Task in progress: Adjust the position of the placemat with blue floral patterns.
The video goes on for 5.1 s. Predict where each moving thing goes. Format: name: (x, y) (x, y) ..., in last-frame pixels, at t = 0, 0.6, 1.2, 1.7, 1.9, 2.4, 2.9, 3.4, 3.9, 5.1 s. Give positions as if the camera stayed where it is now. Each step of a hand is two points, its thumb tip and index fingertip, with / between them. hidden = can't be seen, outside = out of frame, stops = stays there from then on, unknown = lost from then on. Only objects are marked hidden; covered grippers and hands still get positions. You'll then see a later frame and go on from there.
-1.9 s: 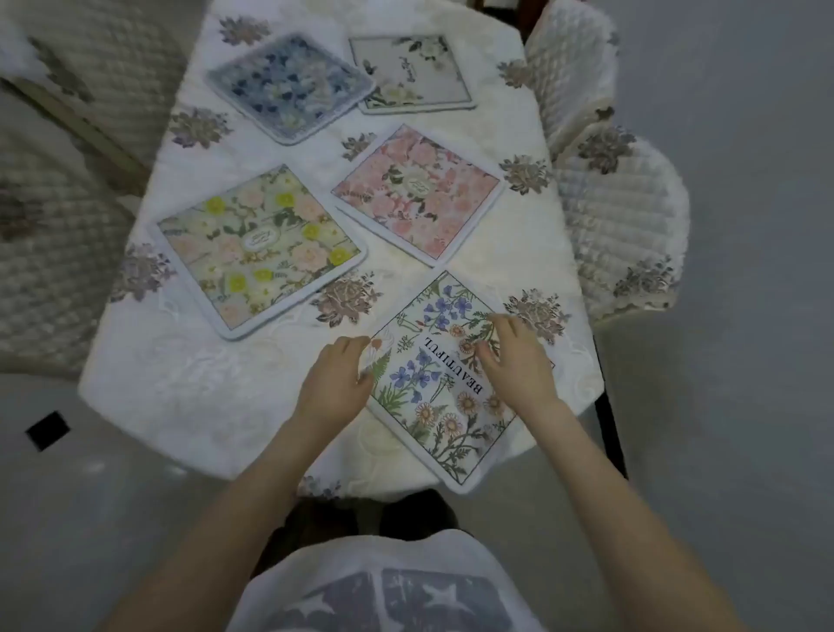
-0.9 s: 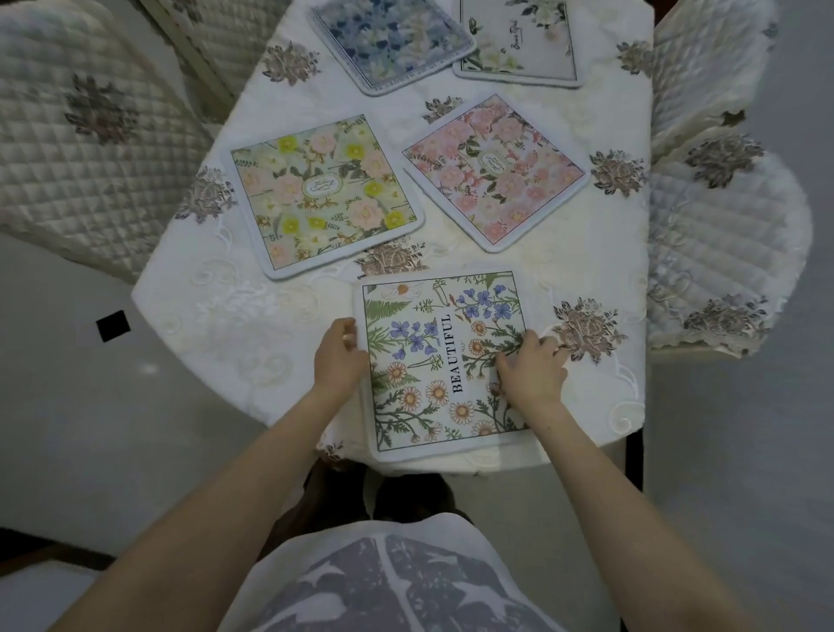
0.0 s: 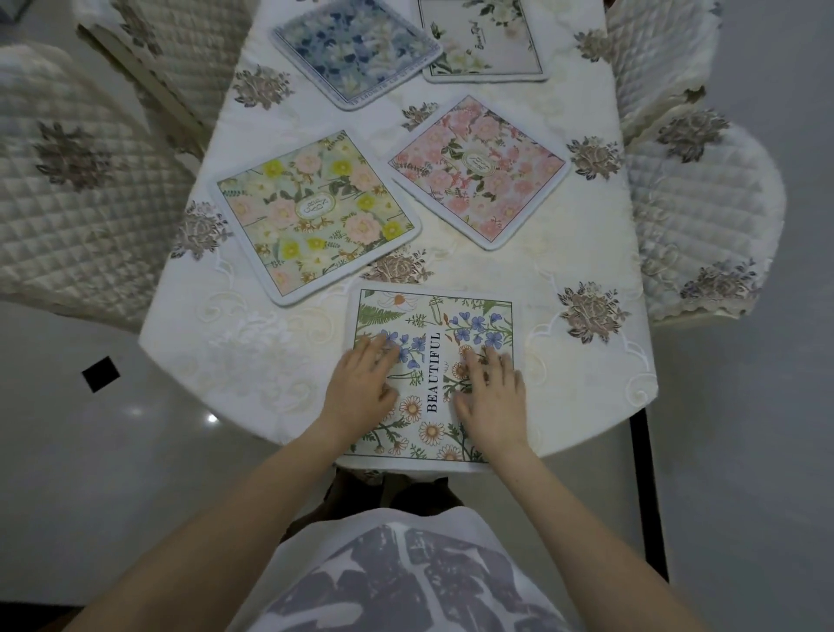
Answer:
yellow floral placemat: (314, 208) (314, 208) (314, 208) (314, 206) (314, 208) (314, 205) (309, 202) (291, 210) (272, 219) (274, 223)
left hand: (392, 386)/(394, 345) (397, 376)/(389, 337) (281, 282)/(276, 249) (310, 292)/(307, 250) (315, 284)/(312, 248) (302, 278)/(304, 247) (245, 258)/(263, 232) (211, 261)/(233, 238) (201, 285)/(215, 253) (209, 269)/(219, 238)
right hand: (457, 389)/(472, 351) (439, 373)/(448, 339) (328, 286)/(342, 252) (328, 278)/(329, 235) (328, 275)/(328, 234) (314, 270)/(320, 239) (269, 269)/(292, 242) (264, 285)/(254, 247) (232, 290)/(242, 259) (284, 256)/(305, 232)

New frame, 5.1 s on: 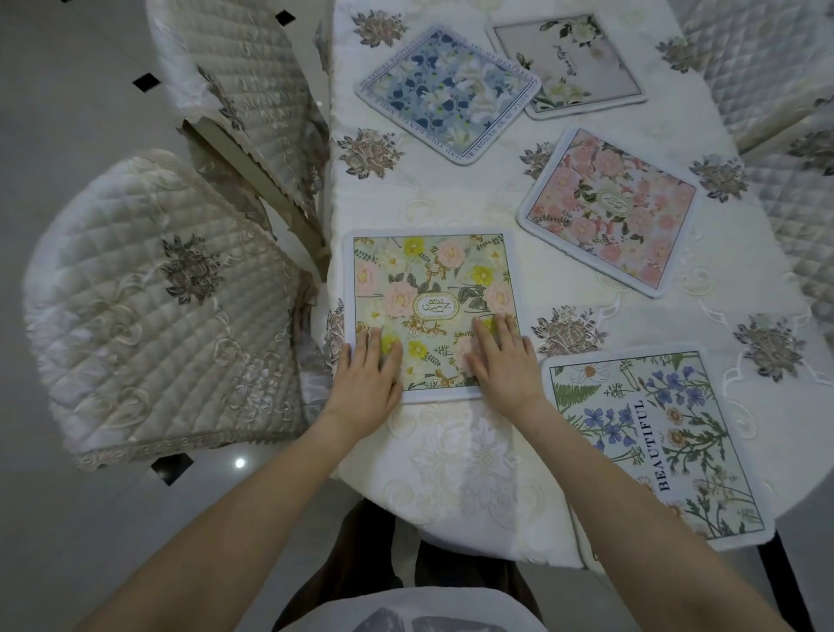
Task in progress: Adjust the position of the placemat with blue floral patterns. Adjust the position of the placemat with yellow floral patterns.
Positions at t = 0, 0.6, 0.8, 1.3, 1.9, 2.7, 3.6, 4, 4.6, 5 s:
pink floral placemat: (610, 205) (610, 205) (610, 205) (610, 205) (610, 205) (610, 205) (610, 205) (610, 205) (591, 210) (579, 217)
left hand: (398, 378)/(394, 340) (464, 389)/(470, 341) (472, 464)/(477, 412) (714, 571)/(696, 503) outside (788, 372)/(726, 335) outside/(805, 330) (808, 295)/(764, 274) (673, 258)/(640, 260) (664, 266)/(634, 265)
right hand: (473, 349)/(481, 316) (536, 424)/(550, 385) (557, 517)/(574, 474) outside/(831, 603) outside outside/(823, 331) outside outside/(817, 214) (687, 178)/(672, 167) (686, 190)/(671, 175)

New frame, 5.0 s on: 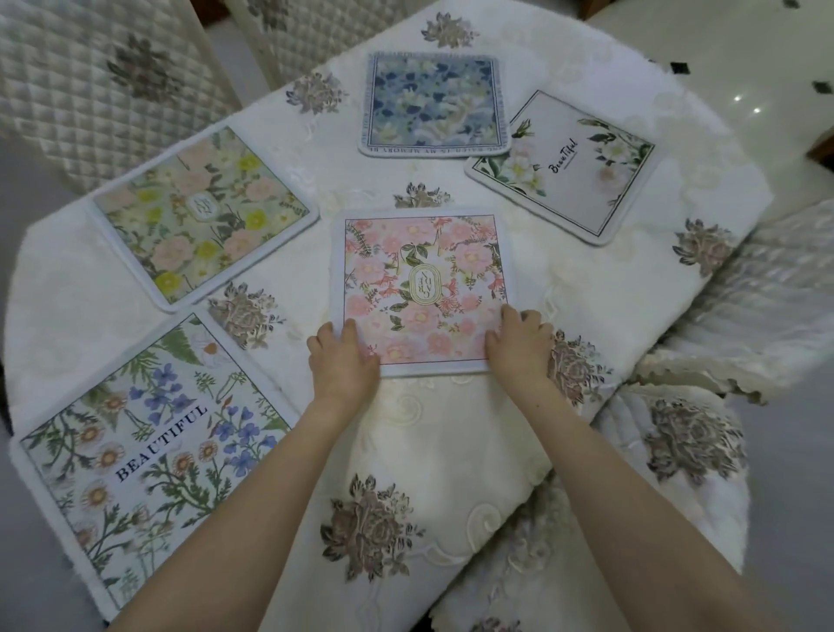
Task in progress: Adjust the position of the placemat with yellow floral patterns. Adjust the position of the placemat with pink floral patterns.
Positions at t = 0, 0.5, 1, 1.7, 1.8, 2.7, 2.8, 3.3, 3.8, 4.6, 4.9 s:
pink floral placemat: (424, 284) (436, 326) (444, 360) (447, 368) (447, 367) (457, 355) stops
left hand: (371, 355)/(351, 326) (343, 370)/(343, 344) (338, 385)/(355, 362) (366, 414)/(381, 373) (365, 411)/(381, 373) outside outside outside outside outside outside
right hand: (494, 331)/(508, 311) (469, 414)/(498, 392) (445, 467)/(483, 454) (421, 462)/(445, 431) (421, 457)/(447, 429) outside/(173, 513) outside/(98, 562) outside outside outside outside

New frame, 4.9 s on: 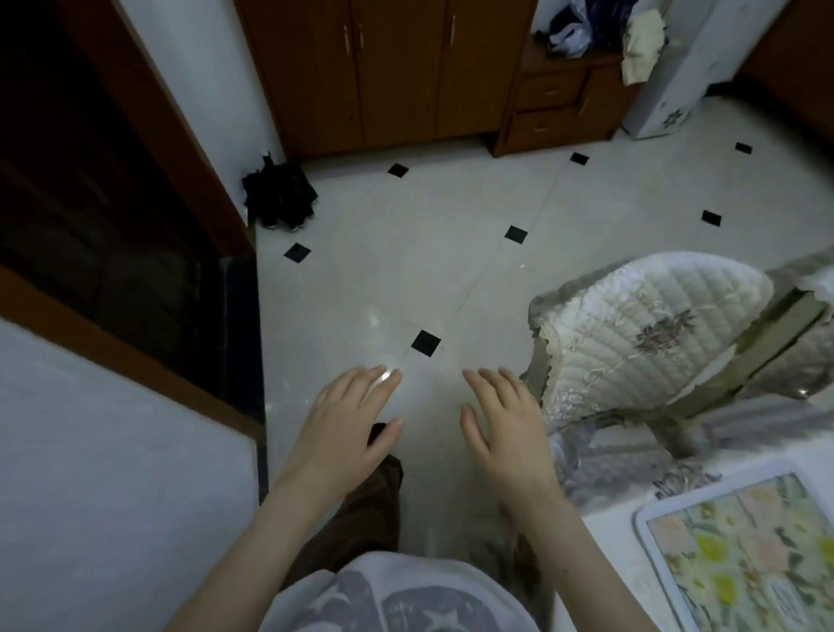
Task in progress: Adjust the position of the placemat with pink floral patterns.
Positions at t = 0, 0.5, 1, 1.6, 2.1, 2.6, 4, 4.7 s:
left hand: (399, 418)/(396, 374) (427, 161)/(432, 145) (544, 126)/(552, 114) (701, 100)/(721, 95) outside outside outside outside
right hand: (469, 407)/(471, 375) (494, 188)/(504, 173) (584, 143)/(596, 130) (718, 123)/(737, 120) outside outside outside outside

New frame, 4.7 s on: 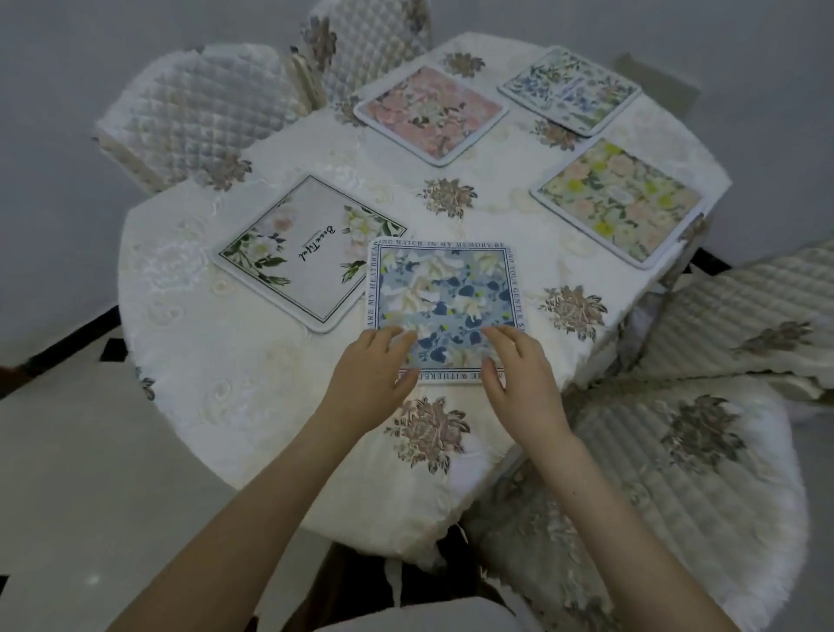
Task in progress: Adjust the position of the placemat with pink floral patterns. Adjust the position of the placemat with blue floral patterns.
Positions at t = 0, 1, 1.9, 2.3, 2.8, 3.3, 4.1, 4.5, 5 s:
blue floral placemat with lettered border: (443, 306) (445, 323) (469, 347) (470, 347) (475, 352) stops
left hand: (413, 366)/(409, 333) (418, 382)/(391, 363) (491, 437)/(453, 414) (473, 423)/(449, 381) (408, 393)/(400, 357) (195, 416)/(196, 369) (201, 311)/(217, 279) (248, 245)/(261, 218) (262, 235)/(272, 212)
right hand: (487, 357)/(486, 330) (502, 345)/(514, 319) (515, 348)/(520, 318) (479, 383)/(489, 348) (452, 374)/(462, 346) (284, 418)/(308, 388) (275, 332)/(300, 315) (299, 268)/(323, 257) (309, 268)/(348, 267)

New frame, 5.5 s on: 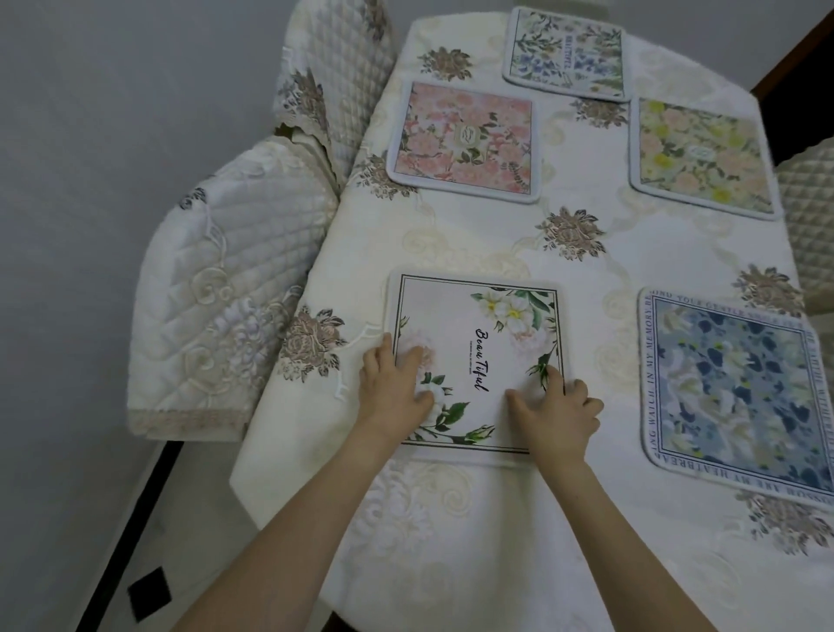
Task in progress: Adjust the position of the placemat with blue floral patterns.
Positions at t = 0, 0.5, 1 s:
white placemat with white flowers and script lettering: (474, 361) (418, 339) (400, 334)
left hand: (424, 388)/(417, 347) (365, 363)/(364, 324) (342, 356)/(341, 318)
right hand: (511, 392)/(550, 373) (451, 372)/(490, 354) (428, 376)/(469, 349)

